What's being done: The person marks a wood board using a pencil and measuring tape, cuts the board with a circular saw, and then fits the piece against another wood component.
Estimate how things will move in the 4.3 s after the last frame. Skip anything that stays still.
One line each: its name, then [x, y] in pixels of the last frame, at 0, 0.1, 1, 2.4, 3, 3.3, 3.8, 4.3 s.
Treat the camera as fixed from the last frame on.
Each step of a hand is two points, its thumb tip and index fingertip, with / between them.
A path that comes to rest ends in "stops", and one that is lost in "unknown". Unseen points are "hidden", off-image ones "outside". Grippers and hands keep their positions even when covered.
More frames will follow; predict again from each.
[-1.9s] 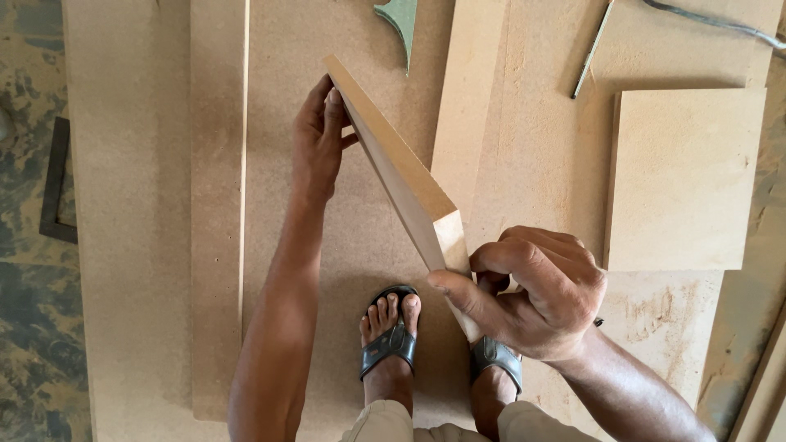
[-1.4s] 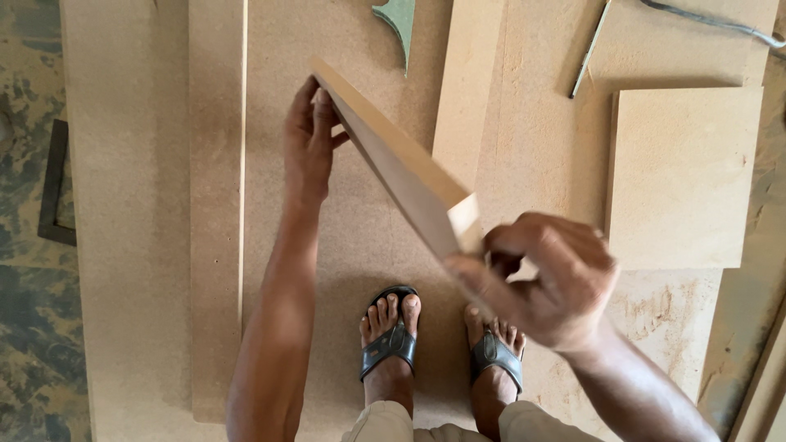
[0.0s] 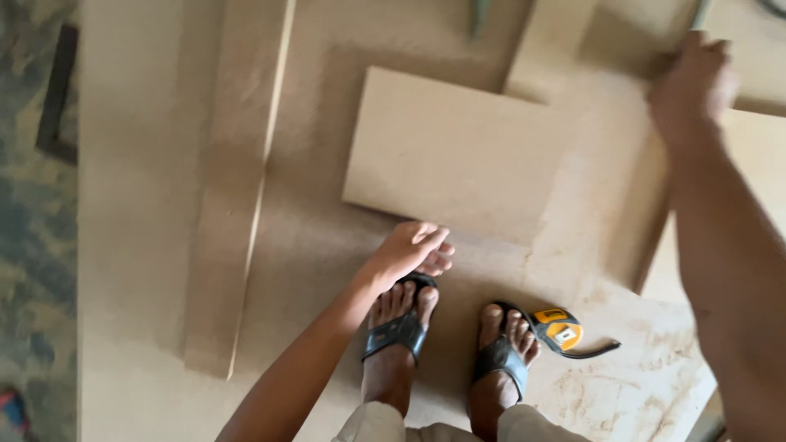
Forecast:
rectangular MDF board: [452, 155] [462, 157] [477, 156] [490, 155] [480, 154] [479, 206] [467, 209] [467, 209]
black and silver striped pencil: [700, 17] [715, 25] [506, 236] [613, 157] [568, 250] [572, 278] [533, 138] [515, 124]
left hand: [443, 231]/[449, 238] [430, 226]/[437, 236] [401, 200]/[416, 219] [419, 196]/[430, 213] [425, 147]/[408, 159] [424, 194]/[402, 201] [392, 134]/[402, 114] [396, 144]/[411, 110]
right hand: [673, 75]/[687, 51] [679, 79]/[684, 61] [484, 223]/[490, 220] [604, 142]/[590, 131] [543, 236]/[556, 227] [536, 265]/[543, 259] [490, 138]/[487, 130] [473, 131]/[472, 125]

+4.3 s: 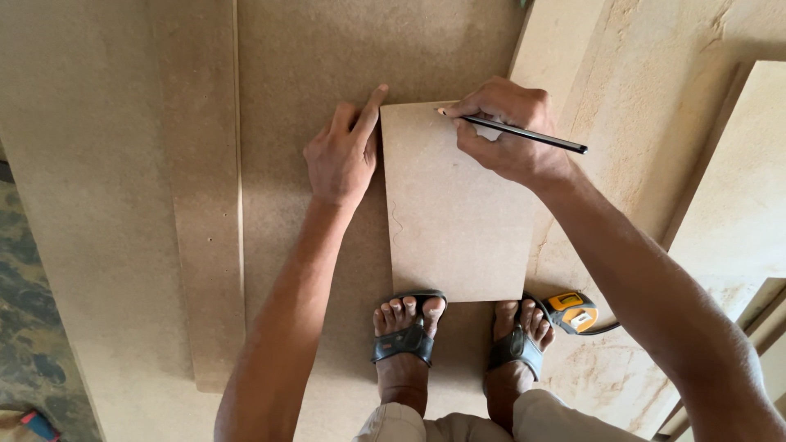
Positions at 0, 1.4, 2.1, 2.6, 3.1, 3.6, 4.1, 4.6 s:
rectangular MDF board: [459, 203] [459, 203] [459, 203] [466, 219] [386, 175] [225, 169] [245, 142] [245, 142]
black and silver striped pencil: [512, 130] [604, 136] [624, 213] [565, 274] [572, 262] [637, 236] [751, 212] outside
left hand: [369, 126]/[379, 89] [363, 119]/[378, 86] [366, 116]/[373, 84] [379, 194]/[382, 218] [311, 169]/[330, 178] [134, 129]/[156, 162] [266, 90]/[248, 56] [571, 191]/[577, 164]
right hand: [459, 116]/[457, 109] [543, 113]/[544, 107] [614, 170]/[600, 158] [550, 248]/[565, 218] [548, 234]/[560, 201] [628, 206]/[624, 185] [740, 184]/outside outside

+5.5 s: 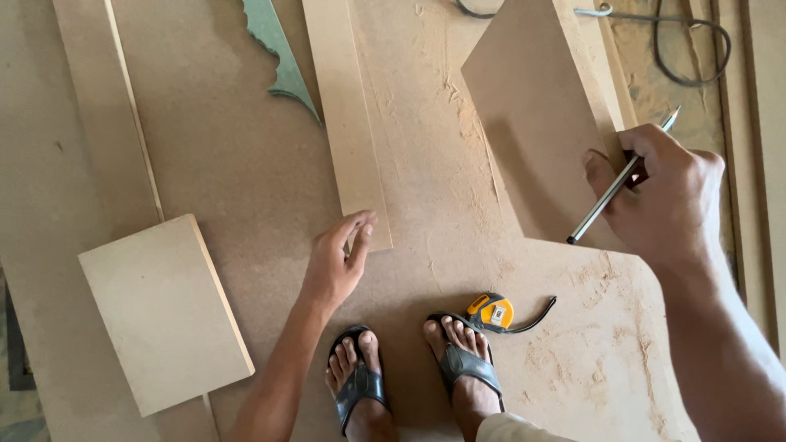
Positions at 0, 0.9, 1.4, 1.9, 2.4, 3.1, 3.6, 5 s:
wide rectangular MDF board: [553, 123] [434, 171] [466, 126] [442, 128] [375, 130] [384, 148] [342, 127] [339, 130]
black and silver striped pencil: [624, 176] [513, 188] [552, 167] [539, 151] [476, 147] [479, 162] [433, 166] [426, 237]
yellow and black tape measure: [490, 312] [490, 312] [490, 312] [490, 312] [490, 312] [490, 312] [490, 312] [410, 242]
long narrow MDF strip: [344, 110] [344, 110] [337, 87] [391, 231] stops
green curved template: [278, 47] [278, 47] [278, 47] [239, 45] [231, 108] [266, 132] stops
left hand: [368, 227]/[371, 217] [383, 221]/[390, 236] [390, 219]/[368, 164] [313, 123]/[294, 86] [324, 217]/[305, 179] [319, 217]/[295, 185] [296, 224]/[298, 244] [391, 251]/[394, 253]
right hand: [588, 155]/[613, 150] [488, 171]/[500, 175] [525, 130]/[512, 150] [508, 122]/[502, 142] [447, 118]/[441, 135] [457, 141]/[452, 160] [424, 148]/[433, 130] [397, 252]/[407, 229]

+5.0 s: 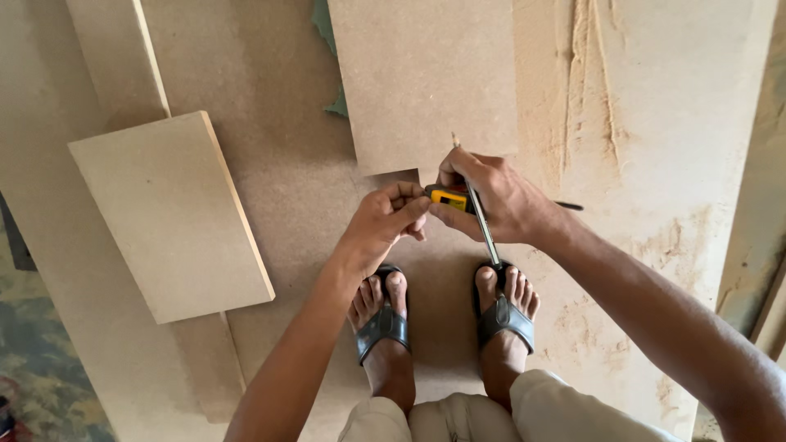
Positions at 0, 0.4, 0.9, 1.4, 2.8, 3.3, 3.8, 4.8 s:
black and silver striped pencil: [475, 203] [600, 133] [567, 131] [554, 119] [535, 163] stops
yellow and black tape measure: [452, 199] [560, 130] [527, 126] [526, 109] stops
left hand: [427, 202]/[428, 202] [338, 172]/[340, 184] [404, 188]/[402, 161] [440, 196]/[434, 152] [425, 194]/[432, 157] stops
right hand: [437, 211]/[455, 187] [560, 116]/[580, 98] [529, 103]/[545, 97] [535, 84]/[545, 81] [489, 158]/[480, 151] [487, 158]/[477, 150] [484, 159]/[478, 152] [486, 152]/[480, 147]

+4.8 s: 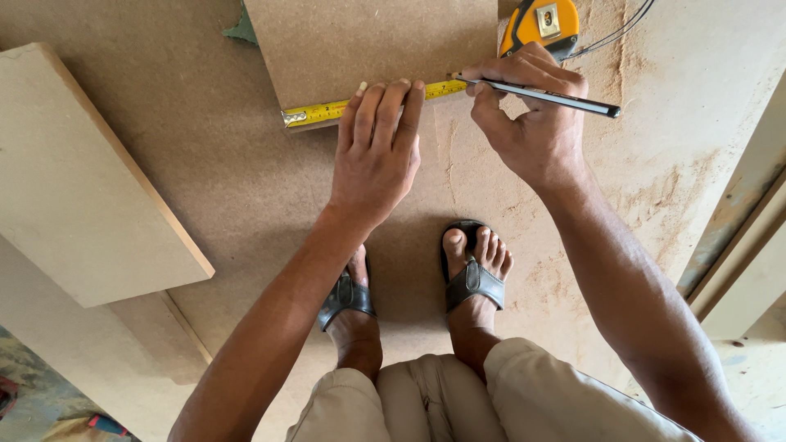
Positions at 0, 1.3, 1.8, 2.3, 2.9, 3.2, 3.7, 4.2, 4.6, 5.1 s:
black and silver striped pencil: [536, 93] [533, 92] [535, 87] [560, 46] outside outside outside outside outside outside
yellow and black tape measure: [540, 27] [540, 27] [540, 27] [526, 17] outside outside outside outside outside outside
left hand: [410, 133]/[416, 86] [407, 132]/[415, 86] [407, 131]/[413, 83] [407, 119]/[414, 73] outside outside outside outside outside outside
right hand: [481, 82]/[474, 76] [489, 81]/[475, 71] [476, 76]/[472, 70] [492, 40]/outside outside outside outside outside outside outside

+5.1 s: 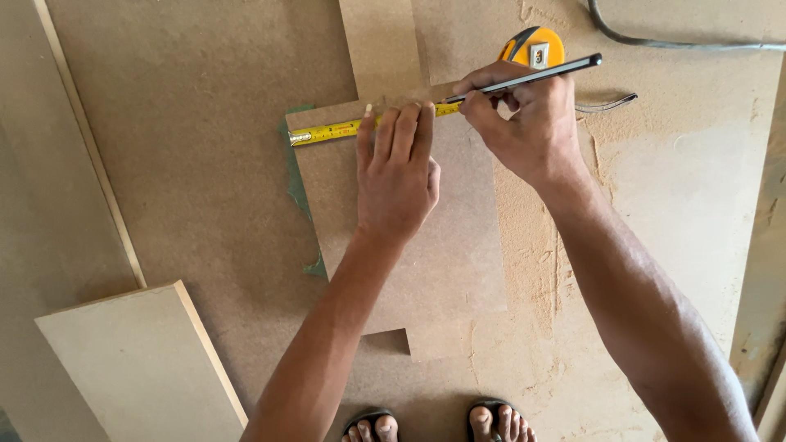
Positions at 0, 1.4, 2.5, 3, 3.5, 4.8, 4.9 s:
black and silver striped pencil: [523, 80] [525, 72] [526, 68] [522, 70] [512, 187] [638, 256] [630, 265]
yellow and black tape measure: [533, 54] [533, 54] [533, 54] [533, 54] [533, 54] [615, 293] [606, 300]
left hand: [425, 158]/[425, 104] [429, 148]/[427, 96] [428, 146]/[424, 92] [429, 144]/[424, 91] [427, 141]/[423, 84] [322, 263]/[312, 254] [327, 269]/[325, 264]
right hand: [476, 91]/[466, 87] [479, 83]/[470, 81] [476, 78]/[468, 76] [477, 73]/[467, 67] [495, 162]/[476, 161] [605, 248]/[616, 228] [606, 257]/[613, 241]

